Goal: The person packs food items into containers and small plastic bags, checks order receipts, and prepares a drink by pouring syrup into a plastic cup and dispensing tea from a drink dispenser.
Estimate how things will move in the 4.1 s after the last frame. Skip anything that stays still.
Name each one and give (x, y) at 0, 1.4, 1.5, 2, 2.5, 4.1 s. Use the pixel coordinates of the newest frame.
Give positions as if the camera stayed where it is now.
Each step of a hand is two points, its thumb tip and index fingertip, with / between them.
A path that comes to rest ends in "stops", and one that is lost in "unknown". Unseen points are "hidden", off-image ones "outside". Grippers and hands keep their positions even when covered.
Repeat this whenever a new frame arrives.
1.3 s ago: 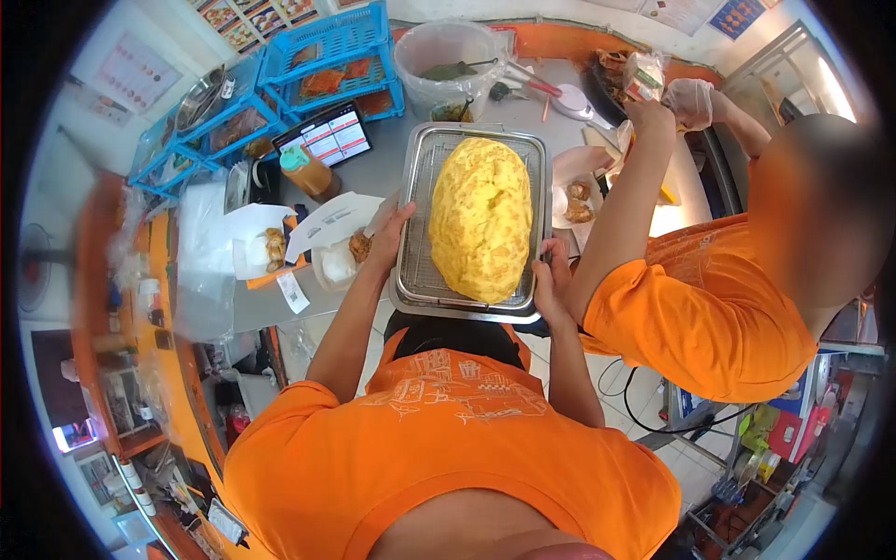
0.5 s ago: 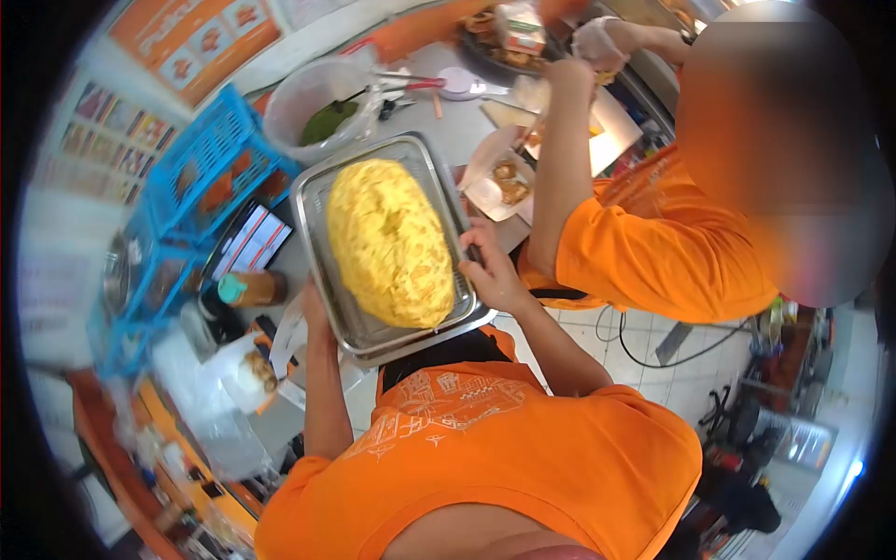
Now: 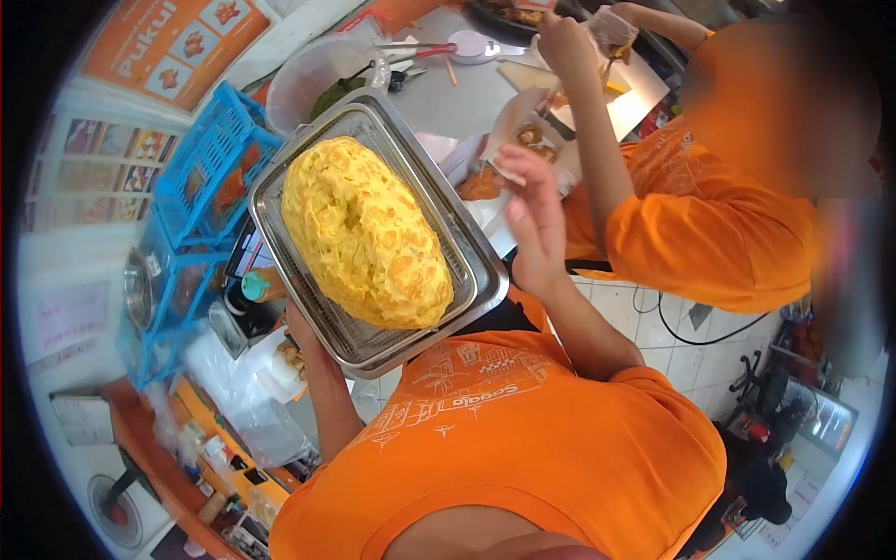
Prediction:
metal tray of scrambled egg: (372, 234) (431, 148) (456, 121) (484, 37) (463, 55) (446, 96)
black serving ladle: hidden outside outside outside outside (469, 12)
left hand: (291, 275)/(306, 264) (340, 172)/(359, 168) (364, 136)/(380, 135) (418, 46)/(434, 43) (424, 75)/(437, 68) (231, 393)/(118, 277)
right hand: (506, 201)/(507, 163) outside outside outside (487, 2)/(484, 8) (491, 9)/(493, 16)

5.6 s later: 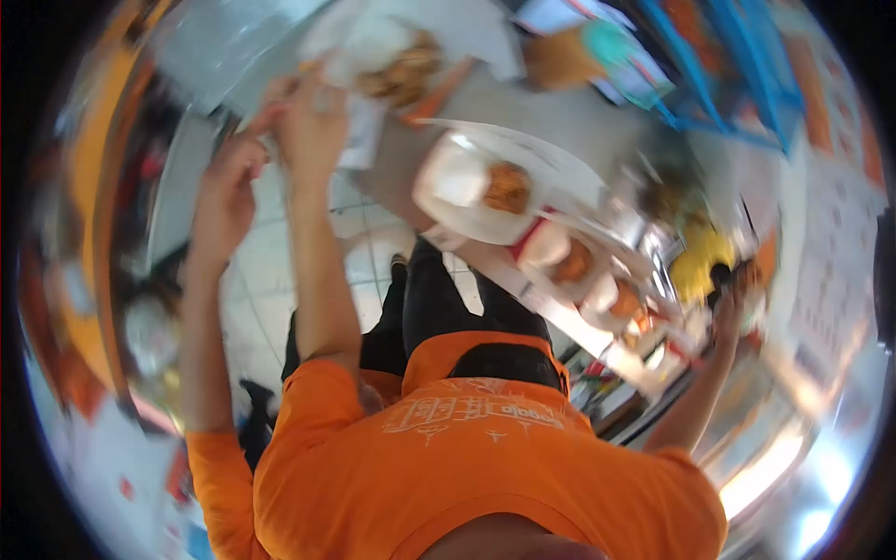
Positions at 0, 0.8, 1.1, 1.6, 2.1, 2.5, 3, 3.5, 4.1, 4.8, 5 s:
black serving ladle: (721, 279) (721, 281) (729, 307) (738, 301) (732, 298) (728, 295) (731, 294) (724, 300) (719, 280) (682, 280) (694, 284)
left hand: (251, 149)/(275, 124) (716, 309)/(712, 296) (411, 168)/(407, 181) (346, 98)/(327, 71) (341, 104)/(321, 68) (356, 103)/(343, 63) (403, 103)/(375, 54) (746, 303)/(759, 298) (672, 283)/(663, 276) (656, 291)/(647, 285) (649, 288)/(640, 278)
right hand: (726, 278)/(736, 261) (722, 309)/(720, 300) (734, 321)/(732, 313) (743, 317)/(740, 309) (738, 312)/(736, 305) (734, 310)/(731, 303) (735, 311)/(733, 304) (727, 314)/(725, 306) (715, 298)/(714, 295) (693, 290)/(689, 283) (705, 288)/(696, 286)

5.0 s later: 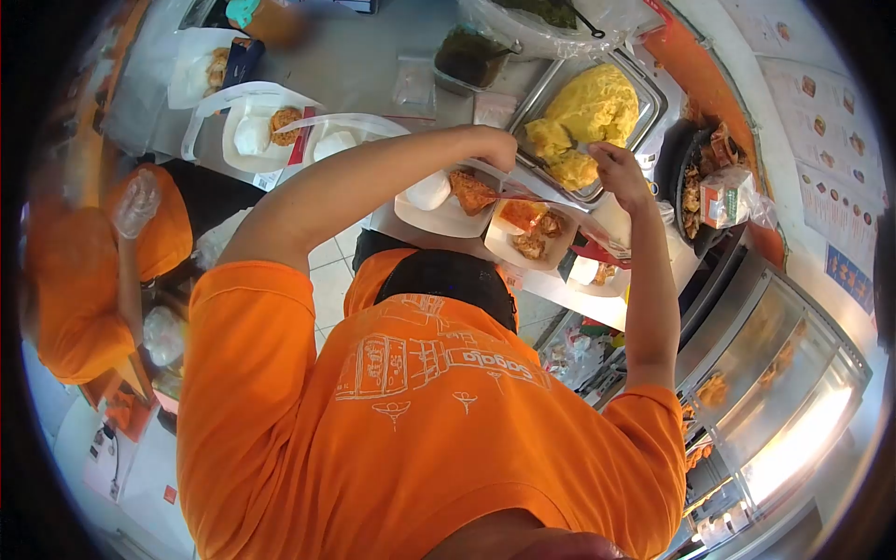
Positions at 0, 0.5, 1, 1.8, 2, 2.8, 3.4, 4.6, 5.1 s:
black serving ladle: (574, 146) (616, 149) (638, 153) (158, 80) (159, 87) (523, 63) (613, 126) (633, 121) (617, 123)
scoop of scrambled egg: hidden (613, 135) (629, 137) (154, 88) (159, 100) hidden hidden hidden hidden
left hand: (502, 169)/(490, 162) (363, 109)/(390, 90) (172, 167)/(181, 151) (153, 123)/(164, 116) (155, 129)/(168, 122) (240, 176)/(235, 158) (517, 307)/(523, 297) (241, 210)/(224, 210) (427, 280)/(441, 251)
right hand: (591, 145)/(585, 149) (648, 163)/(642, 162) (660, 176)/(654, 169) (161, 72)/(170, 66) (163, 90)/(170, 86) (562, 97)/(545, 89) (647, 154)/(640, 147) (661, 145)/(656, 136) (643, 144)/(640, 140)

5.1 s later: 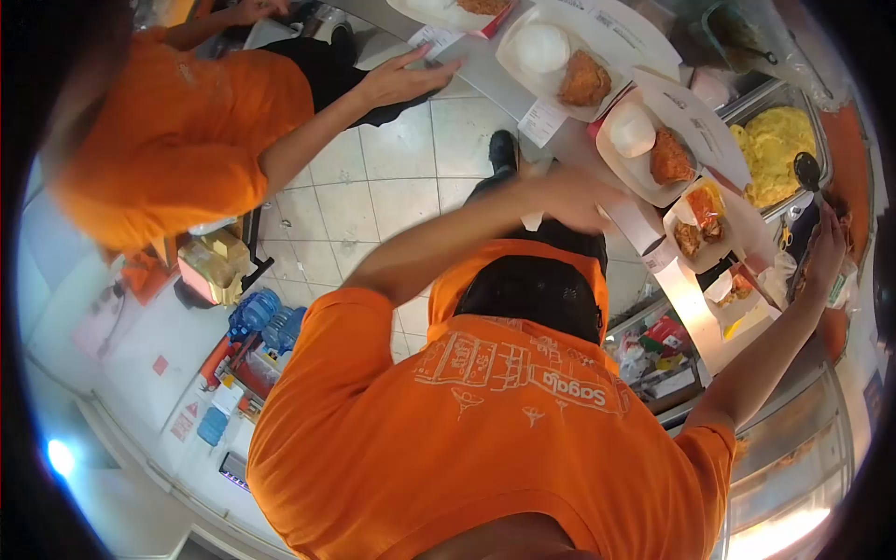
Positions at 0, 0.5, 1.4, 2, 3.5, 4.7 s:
left hand: (615, 232)/(633, 207) (528, 146)/(510, 125) (505, 108)/(483, 76) (525, 148)/(508, 124) (526, 145)/(508, 122) (641, 259)/(634, 259)
right hand: (823, 205)/(818, 199) (822, 208)/(816, 205) (821, 206)/(814, 204) (819, 207)/(813, 207) (818, 203)/(813, 201) (812, 260)/(809, 258)

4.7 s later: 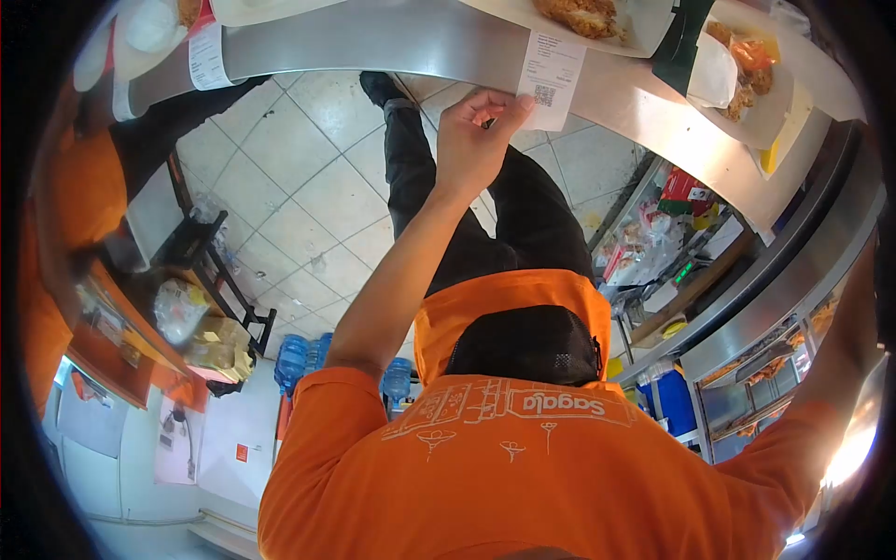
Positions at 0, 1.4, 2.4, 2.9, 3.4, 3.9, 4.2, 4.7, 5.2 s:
white paper order receipt: (209, 59) (209, 59) (209, 59) (209, 59) (209, 59) (218, 56) (238, 54) (252, 54) hidden
left hand: (527, 98)/(524, 106) (533, 114)/(497, 107) (339, 79)/(336, 77) (484, 146)/(482, 144) (358, 144)/(353, 135) (235, 86)/(218, 82) (253, 90)/(232, 81) (244, 94)/(228, 83) unknown

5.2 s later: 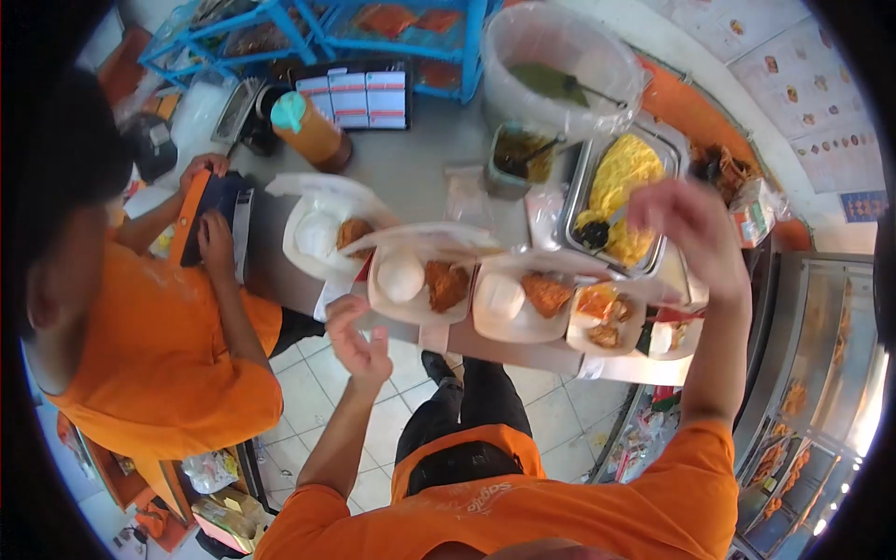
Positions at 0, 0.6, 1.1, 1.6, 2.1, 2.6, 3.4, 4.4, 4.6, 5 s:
small clear plastic bag: (543, 221) (543, 221) (543, 221) (541, 241) (519, 223) (477, 209) (477, 234) (424, 211) (430, 204) (437, 200)
left hand: (382, 319)/(358, 302) (365, 199)/(342, 185) (473, 161)/(476, 140) (439, 174)/(435, 162) (502, 203)/(488, 226) (460, 209)/(455, 195) (465, 243)/(459, 239) (423, 228)/(418, 236) (434, 234)/(424, 235) (438, 220)/(420, 226)
right hand: (646, 221)/(631, 201) (569, 71)/(568, 71) (566, 64)/(576, 61) (540, 239)/(536, 237) (542, 248)/(540, 236) (535, 248)/(544, 244) (492, 250)/(497, 248) (436, 229)/(446, 232) (441, 220)/(453, 226) (459, 185)/(469, 185)

